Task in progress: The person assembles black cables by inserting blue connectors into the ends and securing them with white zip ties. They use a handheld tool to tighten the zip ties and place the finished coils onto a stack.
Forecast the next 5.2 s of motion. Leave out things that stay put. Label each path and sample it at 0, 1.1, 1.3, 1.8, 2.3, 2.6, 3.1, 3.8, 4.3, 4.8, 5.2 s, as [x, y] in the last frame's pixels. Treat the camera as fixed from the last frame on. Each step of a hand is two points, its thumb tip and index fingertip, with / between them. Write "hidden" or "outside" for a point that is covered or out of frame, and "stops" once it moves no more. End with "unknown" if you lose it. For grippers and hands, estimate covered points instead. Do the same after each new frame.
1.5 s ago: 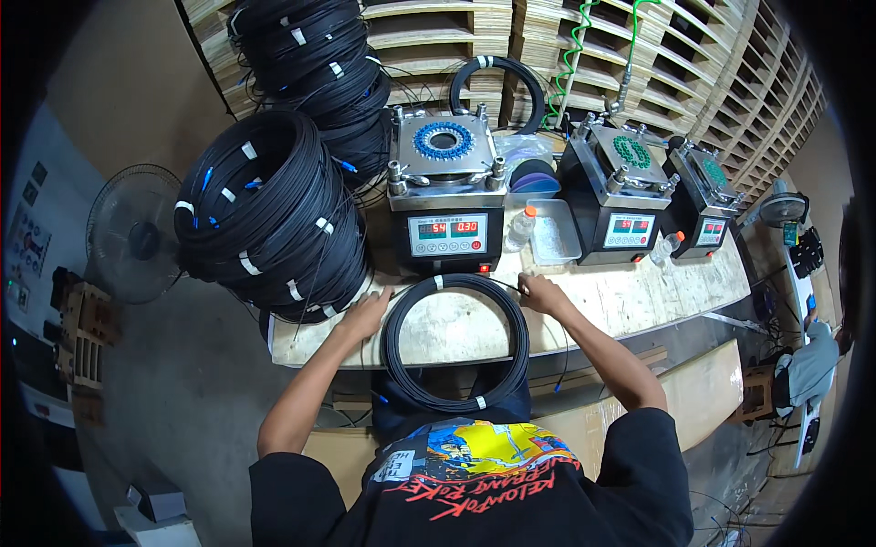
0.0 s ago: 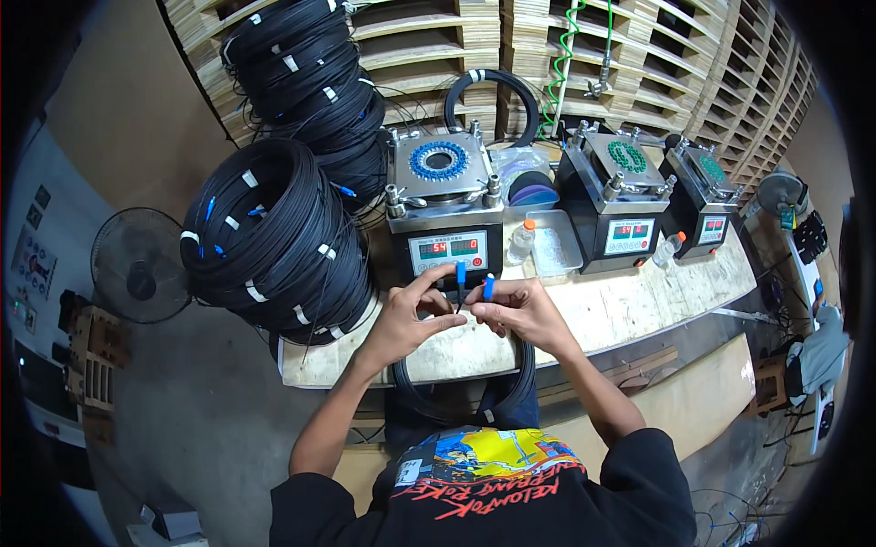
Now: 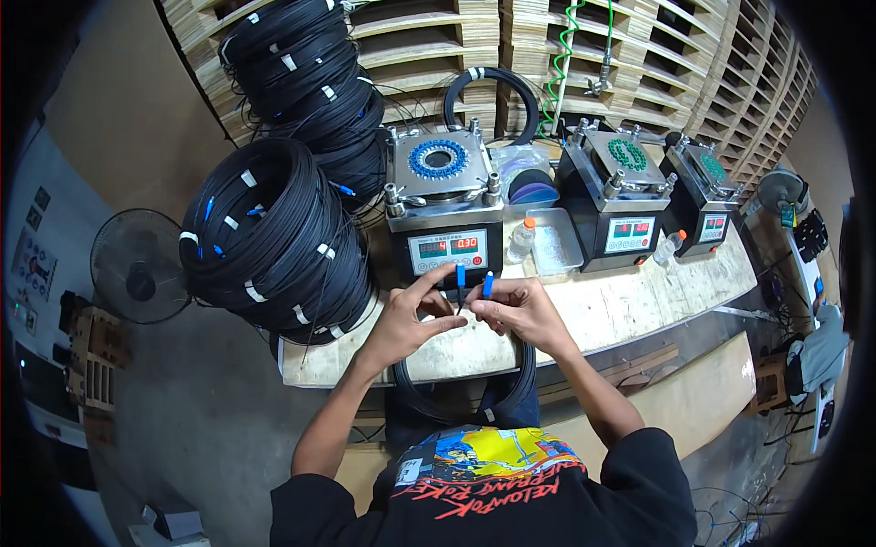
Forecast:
left hand: [461, 322]/[459, 272] [460, 313]/[469, 314] [469, 326]/[478, 327] [467, 338]/[476, 338] [469, 339]/[478, 338] [469, 337]/[478, 335] [480, 319]/[488, 318] [482, 319]/[486, 331] stops
right hand: [476, 307]/[469, 307] [538, 258]/[533, 252] [552, 259]/[548, 253] [551, 259]/[545, 256] [554, 253]/[547, 248] [540, 250]/[539, 244] [494, 299]/[491, 295] [493, 307]/[488, 302] [492, 314]/[485, 306] [487, 307]/[481, 299] [486, 311]/[480, 302]

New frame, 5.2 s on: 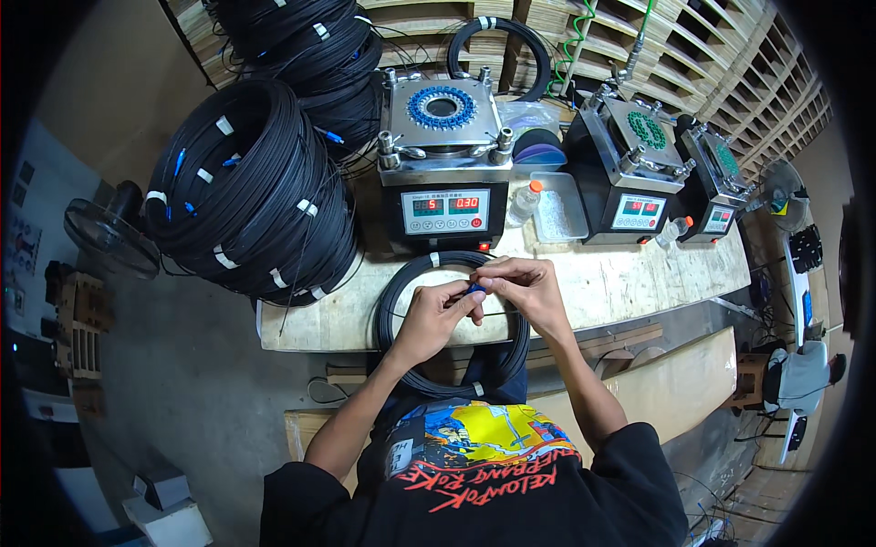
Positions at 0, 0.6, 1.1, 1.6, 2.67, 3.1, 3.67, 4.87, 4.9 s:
black cable coil with blue connectors: [452, 325] [452, 325] [451, 325] [451, 326] [453, 333] [451, 331] [453, 326] [458, 351] [459, 354]
left hand: [482, 296]/[483, 305] [475, 291]/[478, 305] [475, 290]/[481, 305] [475, 293]/[482, 304] [465, 295]/[480, 299] [457, 321]/[461, 313] [451, 366]/[456, 348] [414, 398]/[434, 355] [413, 393]/[435, 346]
right hand: [486, 282]/[480, 271] [484, 285]/[473, 268] [482, 285]/[470, 268] [481, 289]/[466, 273] [475, 316]/[462, 278] [483, 340]/[470, 302] [485, 363]/[476, 358] [516, 391]/[488, 356] [518, 388]/[486, 349]

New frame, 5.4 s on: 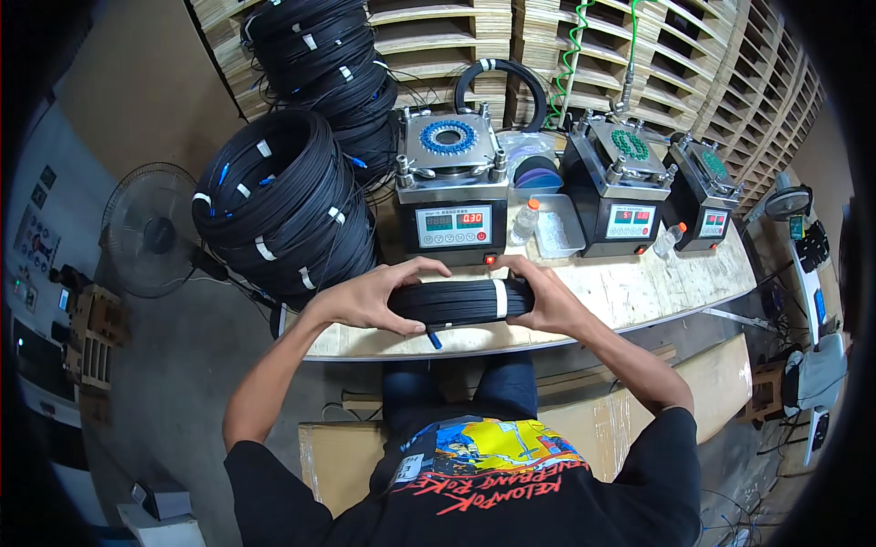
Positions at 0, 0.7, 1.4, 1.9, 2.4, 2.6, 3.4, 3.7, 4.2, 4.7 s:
black cable coil with blue connectors: [461, 301] [459, 280] [315, 205] [261, 153] [275, 170] [273, 167] stops
left hand: [419, 336]/[451, 273] [431, 291]/[435, 235] [250, 169]/[232, 118] [211, 109]/[214, 95] [234, 132]/[233, 127] [233, 132]/[234, 124] [237, 137]/[233, 123] [235, 158]/[225, 131] [237, 155]/[226, 132] [227, 160]/[229, 117]
right hand: [509, 322]/[494, 269] [504, 272]/[494, 233] [349, 111]/[333, 62] [251, 74]/[260, 67] [266, 106]/[278, 98] [265, 105]/[277, 98] [278, 118]/[279, 94] [291, 124]/[280, 93] [293, 124]/[282, 93] [288, 119]/[266, 95]

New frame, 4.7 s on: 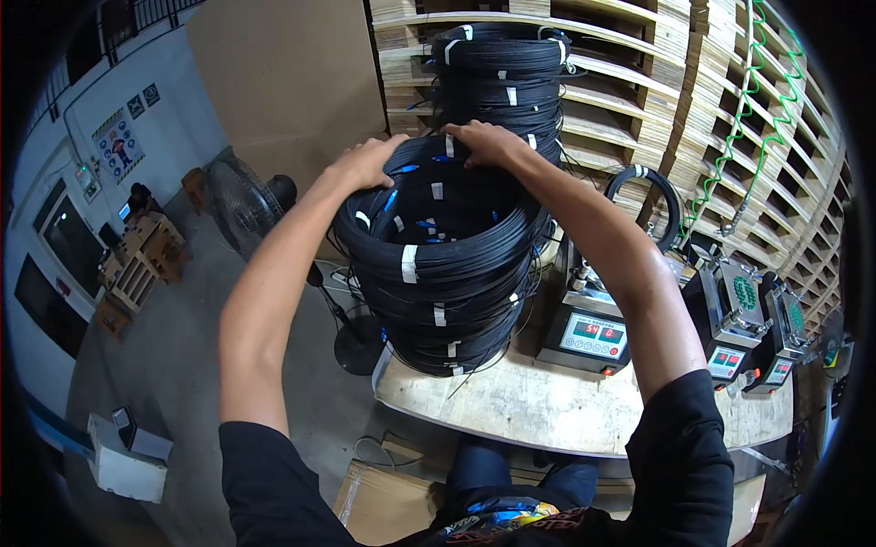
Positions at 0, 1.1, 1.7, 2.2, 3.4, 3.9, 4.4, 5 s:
black cable coil with blue connectors: hidden hidden hidden hidden [786, 299] [786, 299] [773, 305] [813, 279]
left hand: [390, 183]/[404, 137] [380, 193]/[384, 159] [375, 185]/[374, 149] [461, 168]/[477, 141] [796, 322]/[802, 316] [802, 307]/[804, 302] [763, 333]/[762, 322] [824, 270]/[819, 267]
right hand: [469, 168]/[449, 131] [487, 176]/[476, 131] [481, 172]/[471, 131] [535, 169]/[518, 132] [812, 290]/[816, 269] [801, 337]/[802, 330] [782, 338]/[780, 333] [806, 319]/[808, 319]

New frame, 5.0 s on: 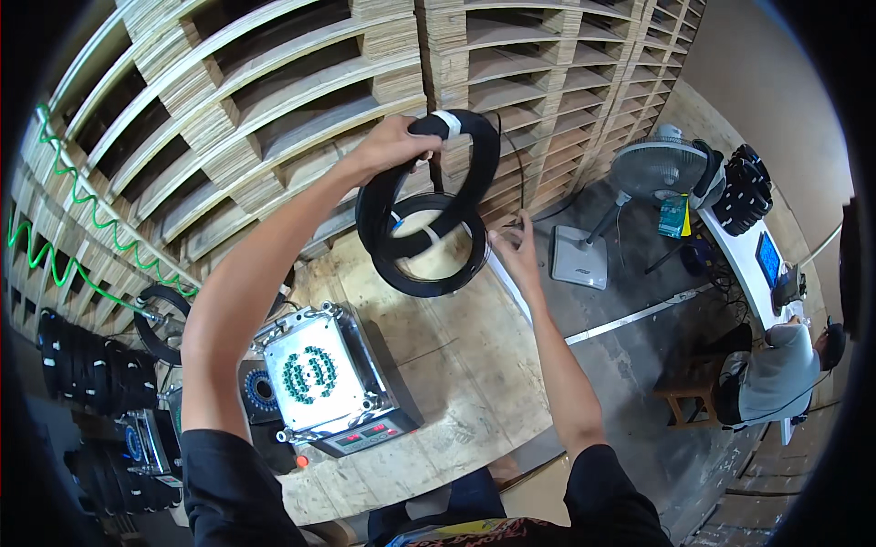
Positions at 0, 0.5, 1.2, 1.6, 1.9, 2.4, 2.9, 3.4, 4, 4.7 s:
black cable coil with blue connectors: [428, 185] [431, 315] [381, 477] [384, 450] [383, 454] [357, 438] [347, 399] [348, 398] [345, 423] [345, 470]
left hand: [440, 151]/[431, 149] [395, 307]/[392, 291] [358, 491]/[352, 456] [340, 480]/[306, 461] [339, 490]/[310, 476] [295, 476]/[267, 458] [287, 436]/[263, 414] [301, 439]/[269, 421] [340, 490]/[334, 476] [365, 528]/[360, 523]
right hand: [494, 234]/[520, 214] [518, 260]/[536, 237] [426, 453]/[417, 429] [439, 434]/[433, 401] [446, 435]/[444, 412] [420, 414]/[419, 387] [397, 363]/[397, 338] [416, 369]/[417, 347] [462, 446]/[453, 441] [439, 525]/[418, 522]

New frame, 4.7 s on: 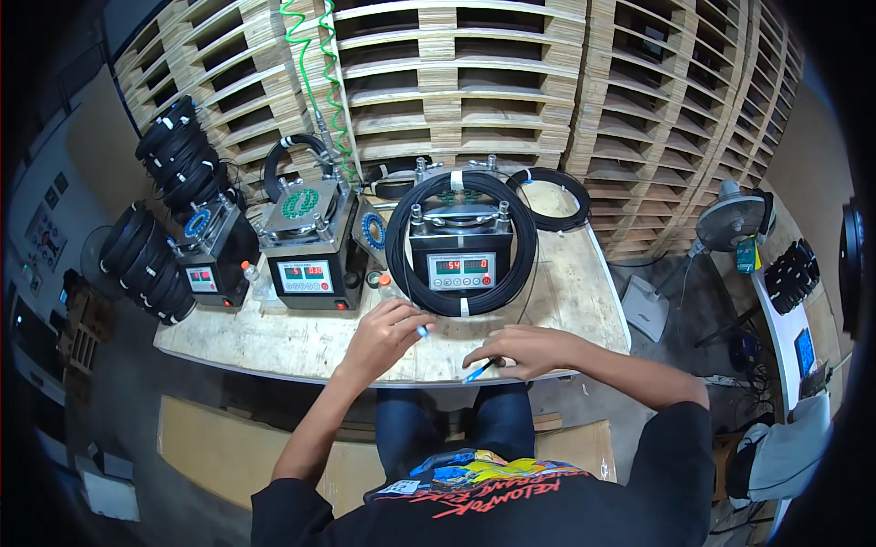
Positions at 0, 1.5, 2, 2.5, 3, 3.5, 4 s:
left hand: [429, 332]/[429, 322] [463, 290]/[467, 282] [431, 266]/[436, 272] [465, 291]/[469, 285] [461, 282]/[455, 283] [406, 292]/[413, 300] [259, 275]/[265, 281]
right hand: [499, 370]/[477, 363] [466, 306]/[454, 308] [460, 298]/[452, 308] [467, 309]/[457, 317] [466, 316]/[459, 325] [486, 318]/[477, 322] [474, 312]/[469, 317]

